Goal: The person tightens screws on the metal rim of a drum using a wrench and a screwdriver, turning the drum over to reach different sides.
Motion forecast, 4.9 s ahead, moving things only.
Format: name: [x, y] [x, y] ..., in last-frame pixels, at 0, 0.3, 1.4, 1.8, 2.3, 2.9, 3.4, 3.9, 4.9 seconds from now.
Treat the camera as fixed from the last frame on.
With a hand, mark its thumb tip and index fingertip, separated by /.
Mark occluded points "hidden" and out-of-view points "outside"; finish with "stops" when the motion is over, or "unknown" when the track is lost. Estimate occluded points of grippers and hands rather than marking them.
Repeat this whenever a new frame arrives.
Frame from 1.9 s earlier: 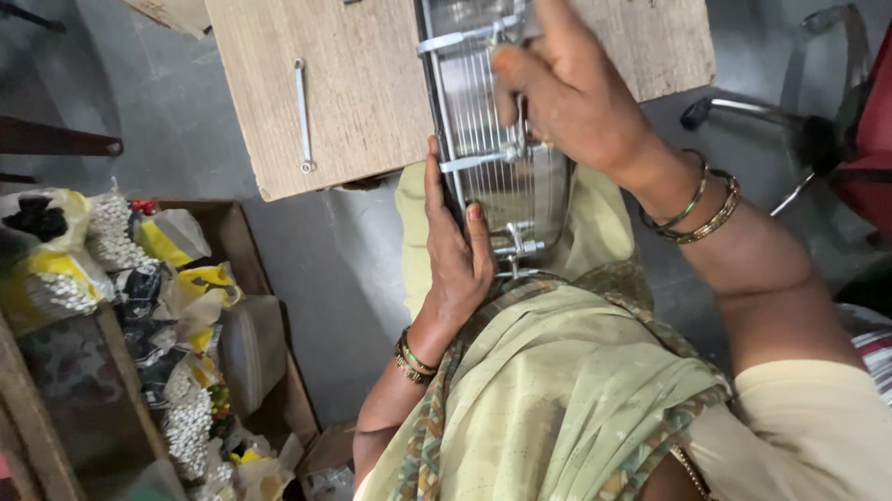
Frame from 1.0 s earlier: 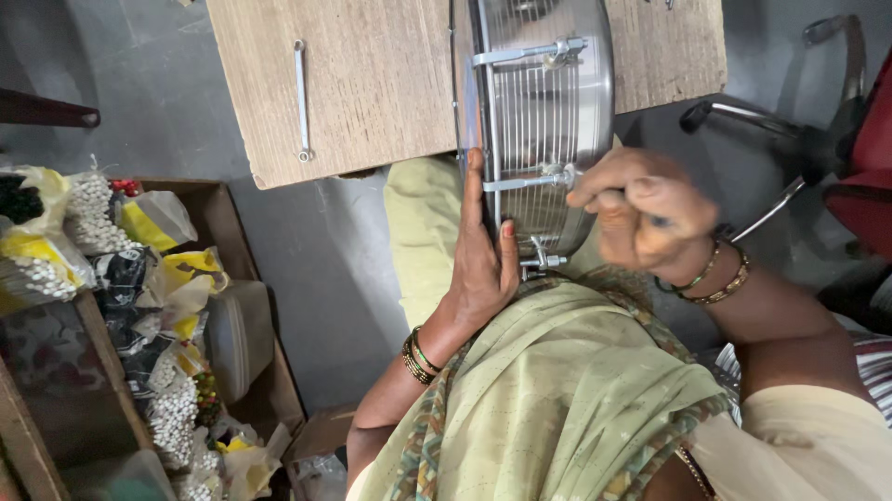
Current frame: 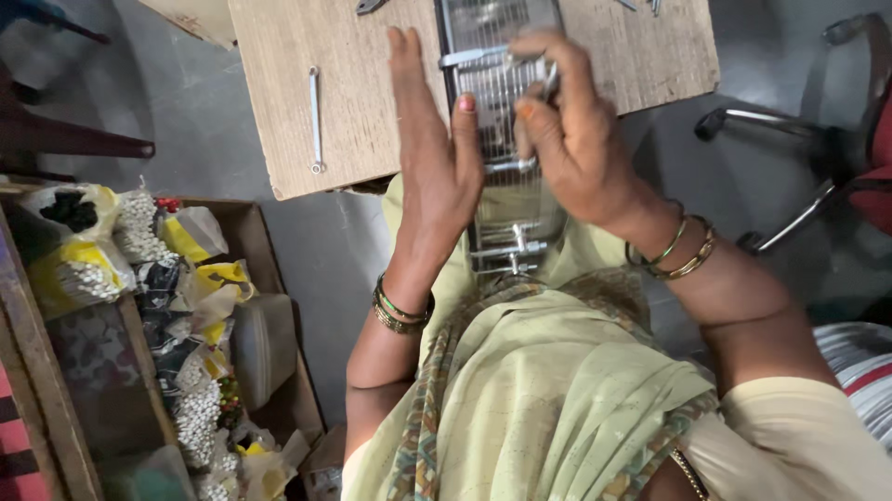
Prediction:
steel drum with tension bolts: [505, 132] [501, 127] [489, 126] [498, 132] [499, 137] [486, 136] [493, 140] [490, 137] [506, 139]
open-ended steel wrench: [539, 104] [530, 112] [520, 100] [572, 66] [561, 143] [505, 132] [553, 143] [529, 183] [609, 102]
left hand: [469, 102]/[412, 42] [464, 109]/[430, 45] [466, 110]/[423, 49] [467, 109]/[427, 54] [462, 114]/[424, 61] [464, 123]/[425, 62] [445, 128]/[409, 74] [454, 133]/[412, 78] [470, 159]/[436, 102]
right hand: [528, 97]/[534, 53] [515, 103]/[509, 46] [499, 85]/[490, 41] [553, 35]/outside [552, 140]/[568, 111] [496, 128]/[482, 80] [535, 143]/[550, 102] [522, 178]/[527, 153] [601, 91]/[631, 48]

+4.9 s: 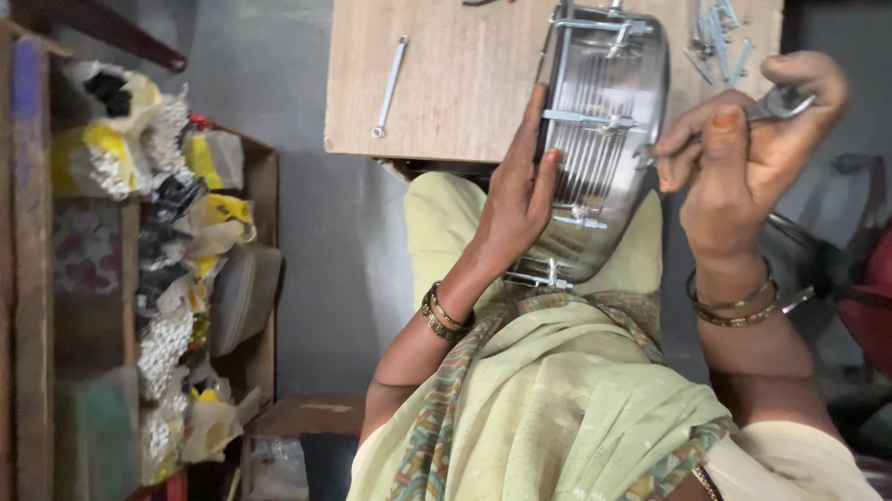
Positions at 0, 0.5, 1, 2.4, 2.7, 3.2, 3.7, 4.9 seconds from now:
steel drum with tension bolts: [592, 143] [596, 146] [597, 152] [566, 165] [569, 174] [572, 147] [576, 148] [576, 152]
open-ended steel wrench: [725, 125] [689, 148] [714, 100] [637, 158] [661, 189] [650, 195] [660, 159] [626, 144]
left hand: [551, 154]/[534, 90] [552, 171]/[533, 108] [549, 184]/[530, 122] [515, 223]/[495, 170] [519, 241]/[498, 189] [529, 239]/[513, 181] [541, 170]/[537, 116] [554, 213]/[534, 142]
right hand: [725, 112]/[761, 81] [680, 137]/[717, 111] [717, 79]/[782, 24] [625, 156]/[651, 116] [649, 189]/[678, 157] [639, 194]/[665, 166] [659, 157]/[686, 125] [625, 123]/[630, 78]

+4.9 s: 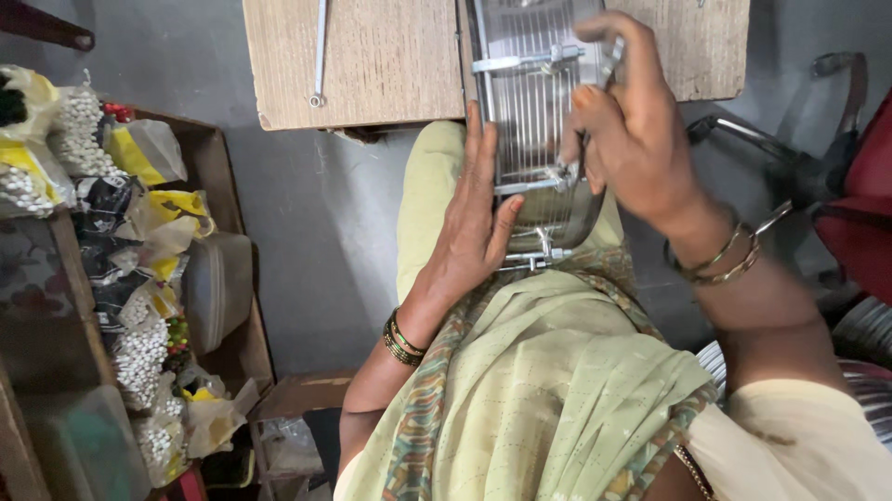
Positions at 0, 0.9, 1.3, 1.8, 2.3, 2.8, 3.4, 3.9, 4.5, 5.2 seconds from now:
open-ended steel wrench: [592, 109] [626, 118] [596, 126] [620, 198] [615, 111] [582, 116] [608, 181] [642, 149] [634, 198] [627, 131]
right hand: [588, 84]/[590, 27] [624, 100]/[640, 46] [593, 114]/[598, 56] [601, 180]/[627, 165] [608, 94]/[618, 43] [574, 96]/[573, 46] [593, 169]/[610, 144] [625, 137]/[644, 103] [616, 188]/[641, 170] [622, 114]/[634, 71]

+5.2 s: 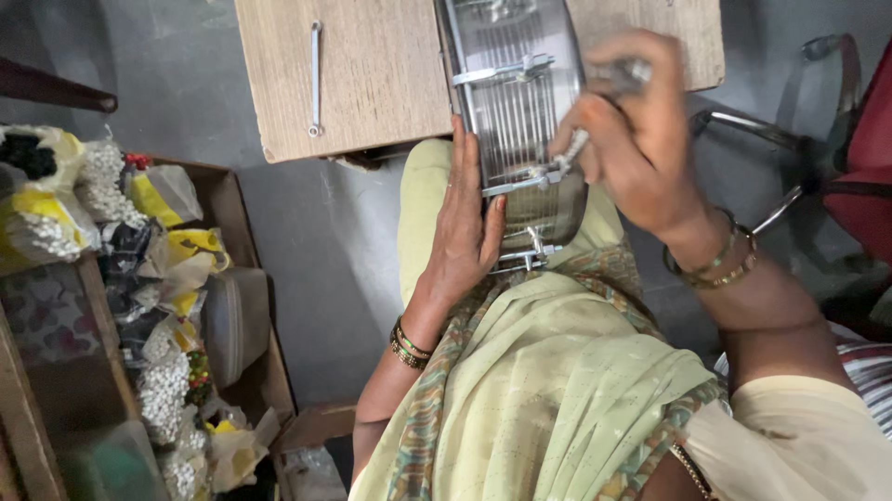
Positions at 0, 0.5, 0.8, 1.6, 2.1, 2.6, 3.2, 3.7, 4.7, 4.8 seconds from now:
steel drum with tension bolts: [519, 128] [516, 129] [521, 128] [521, 125] [533, 125] [535, 123] [538, 127] [533, 117] [538, 110] [538, 112]
open-ended steel wrench: [599, 118] [562, 113] [616, 117] [606, 140] [633, 166] [659, 206] [619, 221] [592, 113] [615, 30] [590, 26]
left hand: [498, 192]/[466, 126] [500, 193]/[471, 126] [498, 192]/[469, 124] [499, 197]/[470, 130] [509, 205]/[480, 141] [514, 213]/[487, 148] [518, 218]/[494, 153] [518, 189]/[484, 114] [496, 90]/[493, 69] [497, 94]/[495, 73]
right hand: [593, 102]/[599, 60] [547, 98]/[543, 52] [605, 105]/[620, 69] [595, 126]/[605, 84] [616, 158]/[631, 126] [652, 207]/[680, 190] [597, 224]/[600, 222] [581, 93]/[587, 56] [616, 11]/outside outside/[585, 15]

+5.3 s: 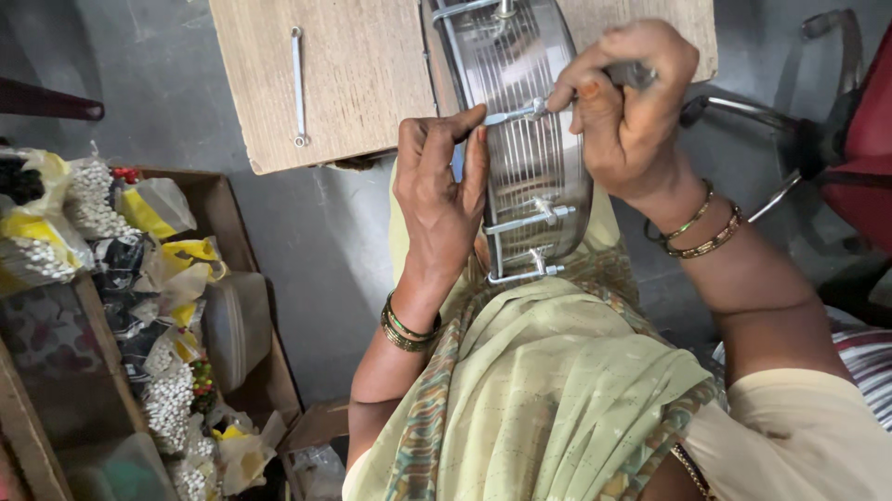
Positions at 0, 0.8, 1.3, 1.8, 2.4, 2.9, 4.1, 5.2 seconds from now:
steel drum with tension bolts: [516, 139] [517, 140] [518, 142] [557, 126] [514, 126] [517, 134] [515, 131] hidden
open-ended steel wrench: [596, 88] [601, 54] [611, 52] [667, 200] [622, 142] [609, 239] [568, 165] [602, 207]
left hand: [477, 131]/[475, 109] [476, 145]/[473, 124] [486, 153]/[484, 132] [531, 223]/[539, 202] [485, 190]/[474, 181] [498, 195]/[488, 187] [485, 152]/[464, 139] unknown
right hand: [591, 69]/[621, 19] [597, 42]/outside [605, 38]/outside [664, 196]/[694, 162] [609, 128]/[632, 91] [585, 247]/[632, 255] [558, 166]/[571, 141] [596, 181]/[626, 168]

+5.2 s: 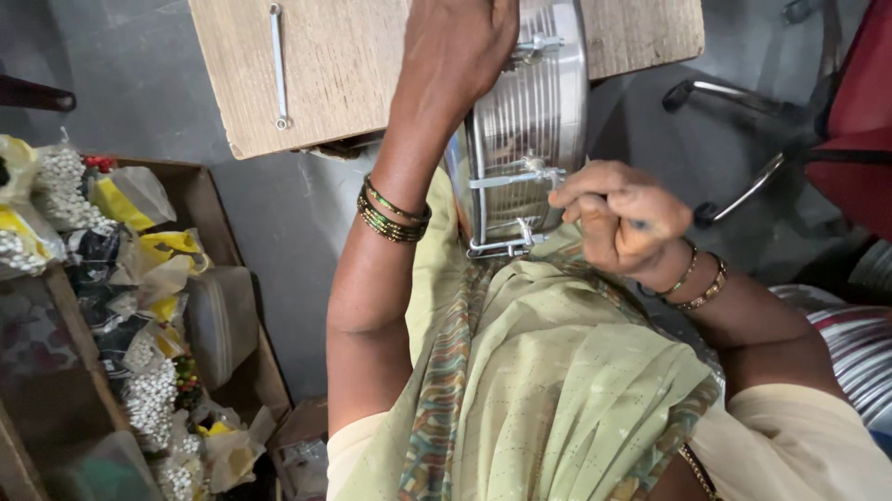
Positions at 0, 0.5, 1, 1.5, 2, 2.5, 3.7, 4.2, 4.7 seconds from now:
open-ended steel wrench: [602, 206] [628, 146] [556, 108] [569, 131] [577, 225] [611, 153] [563, 242] [555, 151] [620, 137]
right hand: [594, 179]/[627, 166] [613, 136]/[644, 104] [549, 93]/[549, 48] [559, 128]/[566, 92] [575, 195]/[595, 186] [598, 142]/[616, 112] [542, 251]/[571, 275] [542, 142]/[551, 100] [622, 118]/[647, 75]

